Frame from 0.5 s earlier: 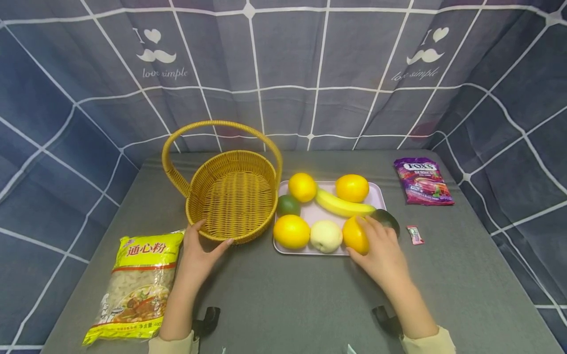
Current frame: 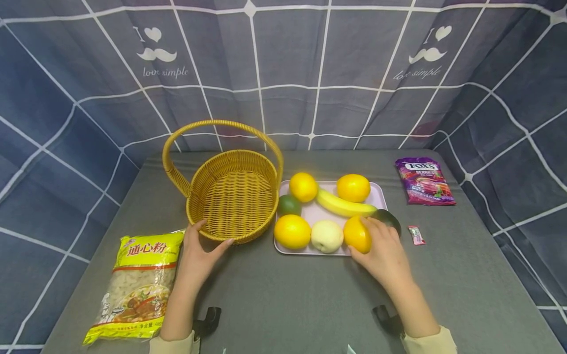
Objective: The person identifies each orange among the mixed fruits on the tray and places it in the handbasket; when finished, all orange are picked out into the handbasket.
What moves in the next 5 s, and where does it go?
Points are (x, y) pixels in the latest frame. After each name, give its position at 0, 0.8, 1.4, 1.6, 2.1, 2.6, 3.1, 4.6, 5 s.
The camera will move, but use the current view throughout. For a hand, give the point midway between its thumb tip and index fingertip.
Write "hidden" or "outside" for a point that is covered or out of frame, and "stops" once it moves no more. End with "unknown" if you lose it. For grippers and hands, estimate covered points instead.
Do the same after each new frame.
orange: (358, 233) (352, 217) (284, 208) (266, 208) (243, 204) (239, 208) (240, 212) (244, 218) (244, 218)
right hand: (357, 236) (355, 216) (283, 207) (263, 206) (237, 200) (234, 206) (234, 213) (249, 208) (279, 212)

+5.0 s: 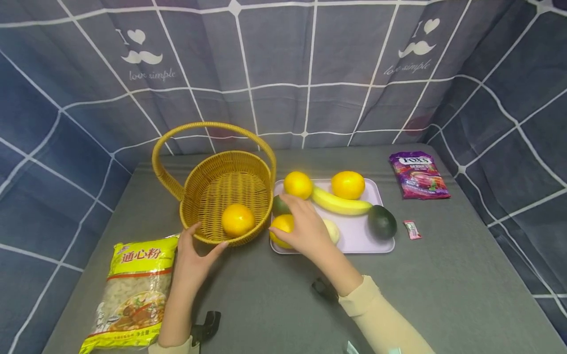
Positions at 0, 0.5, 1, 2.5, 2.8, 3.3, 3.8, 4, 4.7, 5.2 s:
orange: (283, 231) (285, 231) (284, 232) (241, 189) (238, 183) (236, 184) (236, 188) (237, 189) stops
right hand: (272, 213) (278, 225) (278, 231) (234, 183) (230, 176) (229, 179) (233, 185) (234, 187) (228, 182) (229, 183)

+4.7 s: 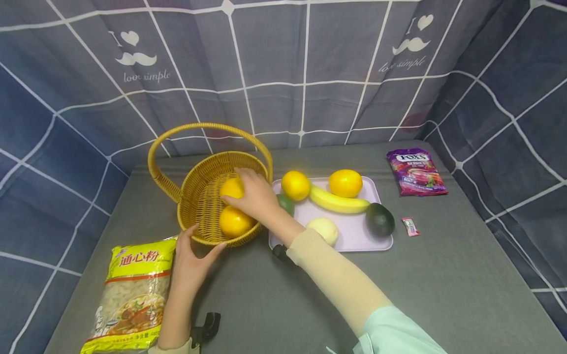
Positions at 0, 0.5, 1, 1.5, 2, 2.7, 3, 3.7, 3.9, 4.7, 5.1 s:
orange: (295, 185) (295, 185) (295, 185) (295, 185) (292, 184) (292, 184) (293, 183) (291, 177) (291, 173) (276, 179) (242, 192)
right hand: (225, 182) (226, 183) (258, 173) (289, 163) (288, 177) (287, 180) (289, 179) (289, 172) (289, 168) (270, 172) (237, 188)

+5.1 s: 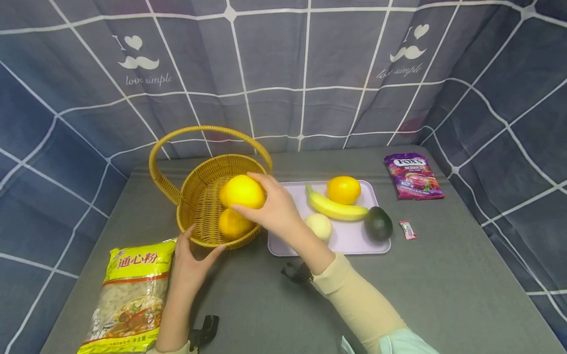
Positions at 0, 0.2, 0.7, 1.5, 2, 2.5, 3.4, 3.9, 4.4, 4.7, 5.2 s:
orange: (243, 194) (230, 200) (204, 213) (200, 219) (204, 217) (208, 208) stops
right hand: (237, 190) (222, 197) (195, 212) (192, 221) (198, 220) (199, 216) (271, 187) (320, 174) (347, 181) (347, 184) (342, 187)

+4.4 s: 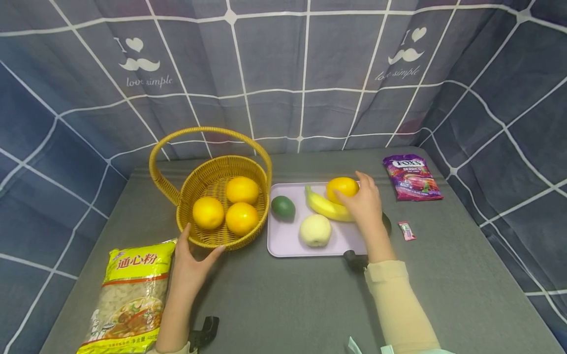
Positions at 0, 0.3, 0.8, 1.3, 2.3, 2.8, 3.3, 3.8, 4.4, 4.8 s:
orange: (342, 190) (341, 190) (338, 190) (341, 189) (326, 180) (298, 187) (250, 205) (220, 220) (212, 224) (212, 221)
right hand: (347, 182) (346, 185) (341, 188) (343, 188) (328, 177) (300, 185) (250, 203) (218, 219) (208, 224) (210, 221)

